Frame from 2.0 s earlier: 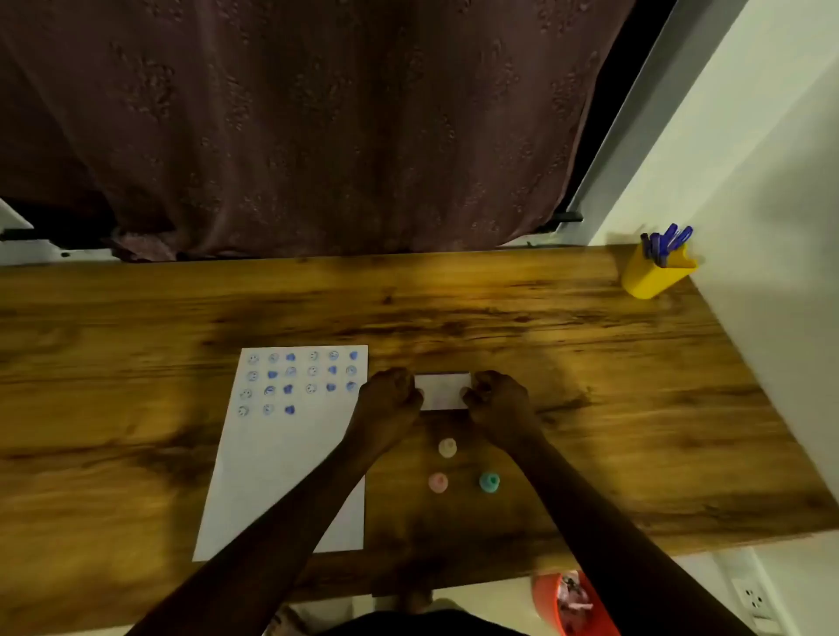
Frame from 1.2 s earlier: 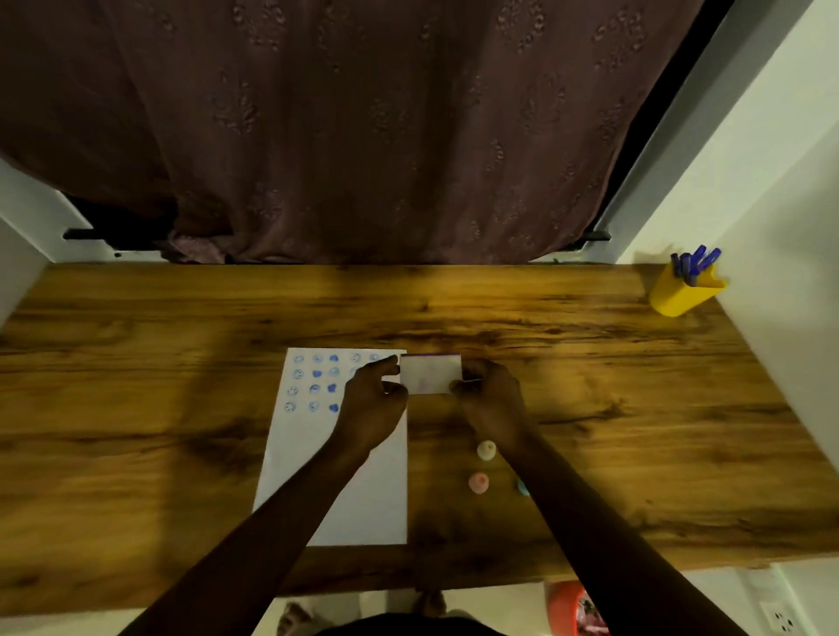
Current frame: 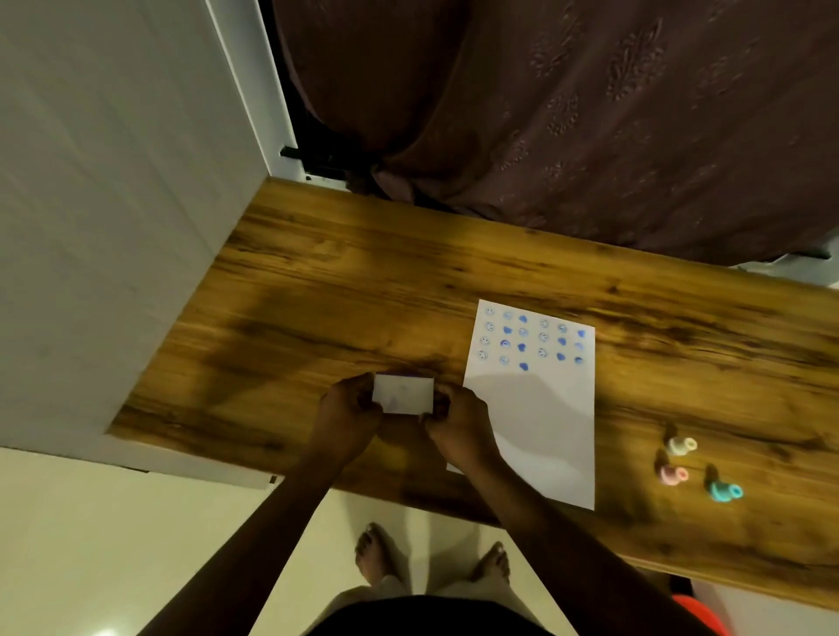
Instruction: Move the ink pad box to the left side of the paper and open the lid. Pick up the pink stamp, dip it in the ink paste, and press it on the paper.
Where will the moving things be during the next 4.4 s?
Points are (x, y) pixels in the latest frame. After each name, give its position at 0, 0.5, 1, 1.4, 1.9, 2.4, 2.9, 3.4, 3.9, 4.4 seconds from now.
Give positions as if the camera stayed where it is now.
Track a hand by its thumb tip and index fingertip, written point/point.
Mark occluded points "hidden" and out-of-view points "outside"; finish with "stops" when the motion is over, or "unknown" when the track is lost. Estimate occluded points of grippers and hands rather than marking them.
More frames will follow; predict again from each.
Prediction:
ink pad box with white lid: (402, 395) (403, 395) (402, 394) (404, 379) stops
pink stamp: (673, 475) (673, 475) (673, 475) (673, 475) (673, 475) (673, 475) (667, 462) (662, 448) (655, 433) (625, 410)
left hand: (372, 409)/(378, 383) (377, 420)/(372, 383) (375, 412)/(377, 379) (377, 405)/(376, 375) (377, 407)/(373, 378) (384, 400)/(371, 370) (542, 423)/(538, 399) (614, 463)/(618, 439) (653, 444)/(675, 407) (596, 412)/(598, 389)
right hand: (419, 411)/(427, 384) (424, 415)/(415, 374) (425, 384)/(417, 374) (425, 350)/(419, 347) (426, 366)/(415, 335) (442, 353)/(434, 323) (616, 427)/(613, 405) (670, 464)/(677, 450) (667, 420)/(658, 434) (633, 415)/(628, 400)

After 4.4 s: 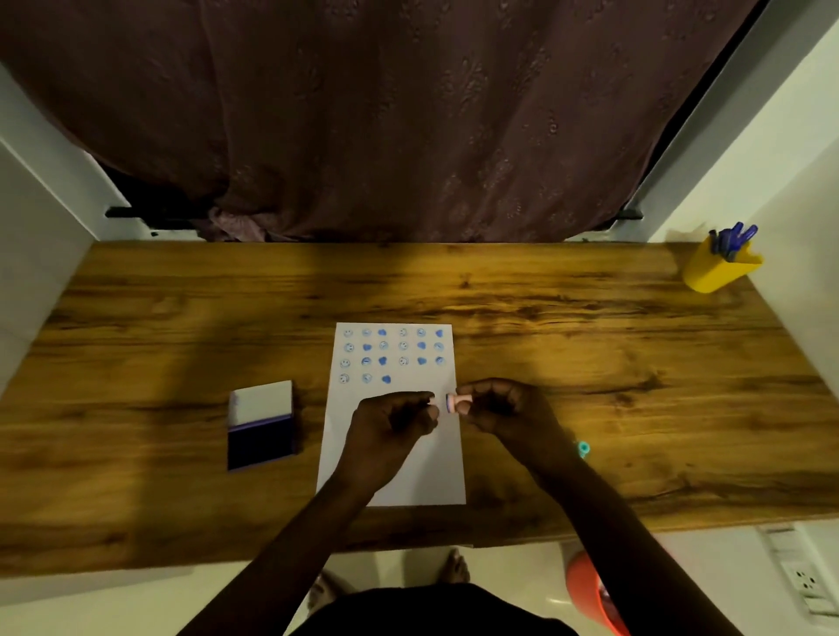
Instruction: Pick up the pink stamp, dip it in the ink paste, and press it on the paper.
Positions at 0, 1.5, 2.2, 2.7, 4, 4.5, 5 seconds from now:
pink stamp: (458, 403) (274, 437) (390, 367) (406, 371) (435, 397) (467, 432) (490, 453)
left hand: (433, 411)/(430, 389) (205, 421)/(208, 411) (270, 415)/(270, 403) (297, 404)/(295, 395) (395, 416)/(393, 392) (454, 437)/(462, 416) (488, 465)/(489, 436)
right hand: (461, 407)/(458, 393) (282, 450)/(276, 433) (389, 365)/(397, 365) (399, 377)/(411, 366) (435, 398)/(433, 391) (468, 437)/(462, 426) (501, 451)/(497, 459)

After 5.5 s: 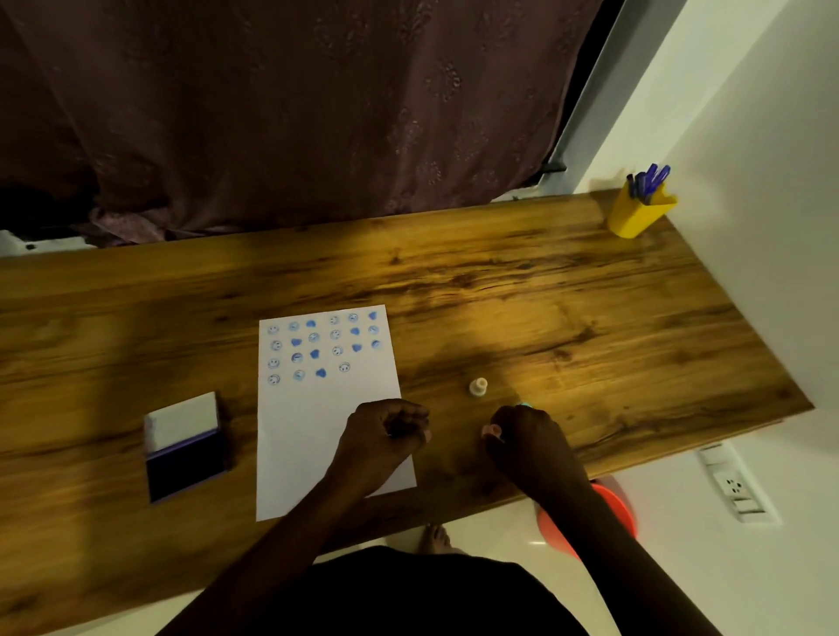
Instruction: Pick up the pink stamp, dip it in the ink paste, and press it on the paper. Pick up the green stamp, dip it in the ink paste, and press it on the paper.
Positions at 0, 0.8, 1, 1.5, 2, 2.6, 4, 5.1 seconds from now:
green stamp: (523, 410) (526, 408) (525, 396) (398, 397) (269, 418) (197, 455) (360, 355) (368, 335)
left hand: (431, 431)/(431, 414) (442, 432)/(441, 415) (443, 423)/(441, 410) (389, 407)/(388, 374) (187, 435)/(193, 419) (105, 469)/(108, 453) (224, 419)/(223, 407) (275, 411)/(272, 389)
right hand: (488, 430)/(491, 432) (516, 409)/(528, 398) (518, 395)/(528, 400) (406, 386)/(402, 387) (261, 425)/(272, 409) (203, 466)/(195, 442) (356, 357)/(365, 349) (361, 340)/(370, 340)

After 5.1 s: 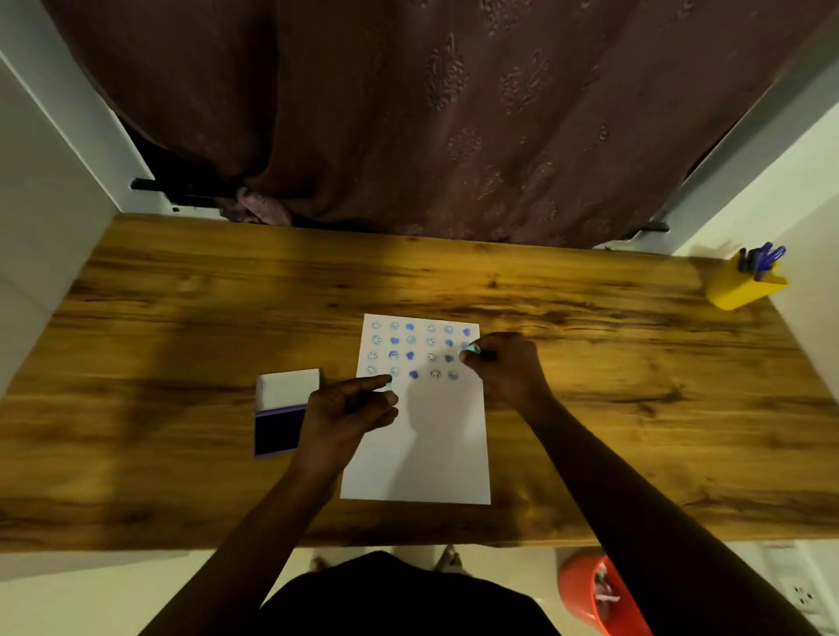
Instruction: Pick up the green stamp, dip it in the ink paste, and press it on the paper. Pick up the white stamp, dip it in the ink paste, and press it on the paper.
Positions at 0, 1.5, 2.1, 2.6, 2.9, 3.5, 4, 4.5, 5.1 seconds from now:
green stamp: (471, 349) (624, 463) (602, 473) stops
white stamp: (564, 422) (564, 422) (564, 422) (564, 420) (547, 401) (440, 409) (333, 413) (301, 423) (301, 419)
left hand: (391, 398)/(389, 378) (558, 457)/(562, 437) (553, 451)/(552, 430) (530, 443)/(532, 424) (521, 428)/(524, 401) (435, 426)/(438, 396) (273, 428)/(271, 414) (229, 431)/(235, 429) (263, 409)/(274, 413)
right hand: (465, 352)/(469, 354) (625, 466)/(624, 454) (604, 475)/(603, 441) (559, 417)/(566, 404) (555, 395)/(560, 402) (454, 406)/(445, 394) (329, 417)/(330, 400) (302, 432)/(300, 414) (302, 421)/(303, 406)

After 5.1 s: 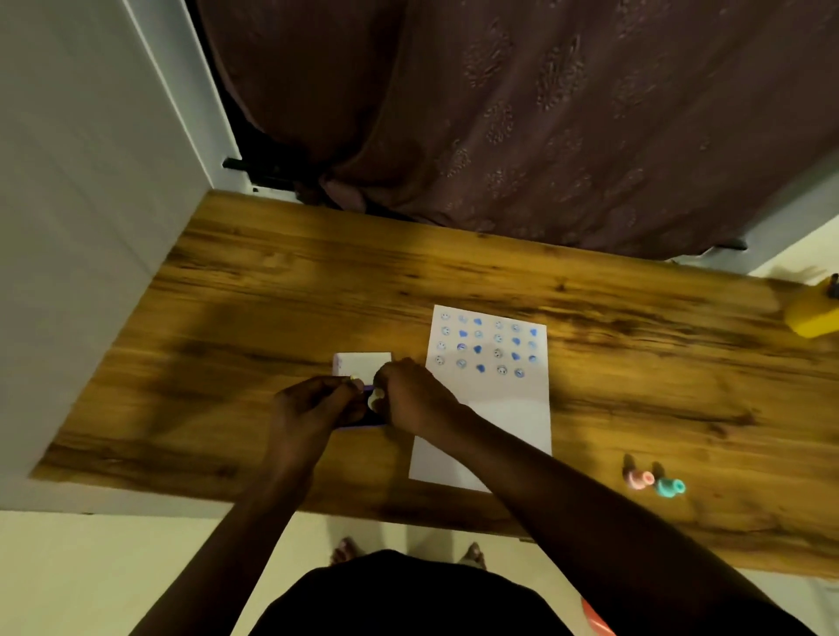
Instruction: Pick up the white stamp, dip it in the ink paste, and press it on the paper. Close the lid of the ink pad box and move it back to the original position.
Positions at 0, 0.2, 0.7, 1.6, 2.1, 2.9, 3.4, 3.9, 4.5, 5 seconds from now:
white stamp: (376, 399) (412, 370) (548, 368) (542, 371) (604, 407) (650, 455) (716, 460) (712, 492) (698, 493) (698, 493)
left hand: (354, 383)/(363, 388) (379, 386)/(381, 378) (438, 389)/(439, 385) (464, 385)/(467, 382) (544, 424)/(548, 400) (622, 456)/(636, 436) (694, 478)/(702, 453) (636, 449)/(649, 437) (621, 437)/(636, 425) (505, 402)/(512, 389)
right hand: (379, 400)/(379, 386) (410, 374)/(415, 373) (546, 370)/(549, 368) (538, 371)/(546, 368) (603, 412)/(599, 400) (661, 460)/(645, 449) (722, 463)/(707, 456) (710, 490)/(706, 485) (724, 481)/(712, 445) (577, 394)/(567, 384)

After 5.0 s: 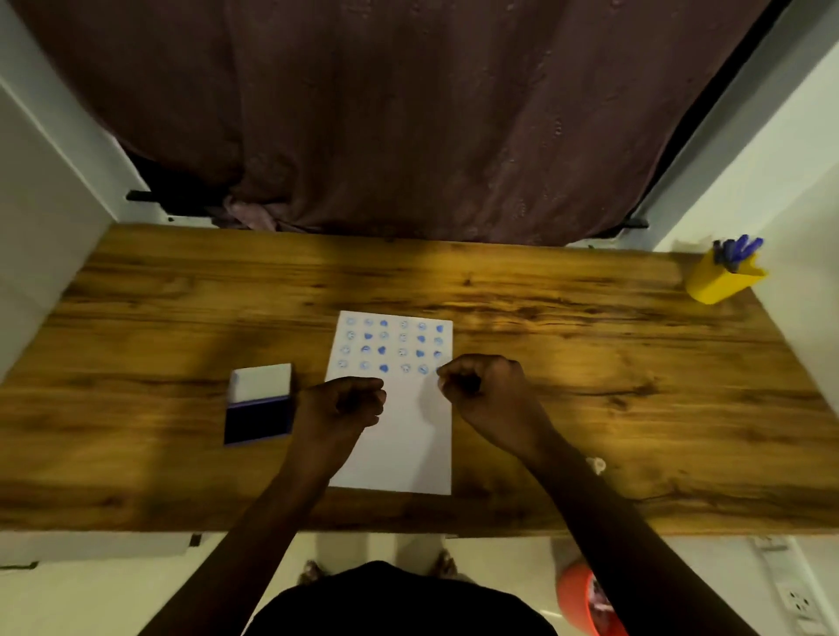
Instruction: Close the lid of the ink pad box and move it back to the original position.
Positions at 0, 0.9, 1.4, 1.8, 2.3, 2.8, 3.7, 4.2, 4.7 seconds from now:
ink pad box with white lid: (258, 403) (258, 402) (260, 403) (261, 403) (255, 414) (250, 427) (274, 404) (438, 377) (547, 406)
left hand: (380, 397)/(383, 384) (218, 404)/(230, 395) (224, 406)/(233, 395) (217, 408)/(229, 396) (214, 412)/(215, 400) (206, 417)/(214, 409) (242, 408)/(238, 390) (410, 376)/(402, 352) (525, 403)/(516, 386)
right hand: (445, 381)/(437, 373) (289, 381)/(295, 381) (294, 388)/(288, 385) (290, 394)/(292, 380) (282, 400)/(282, 390) (287, 413)/(280, 404) (299, 400)/(303, 377) (465, 379)/(471, 358) (575, 405)/(577, 388)

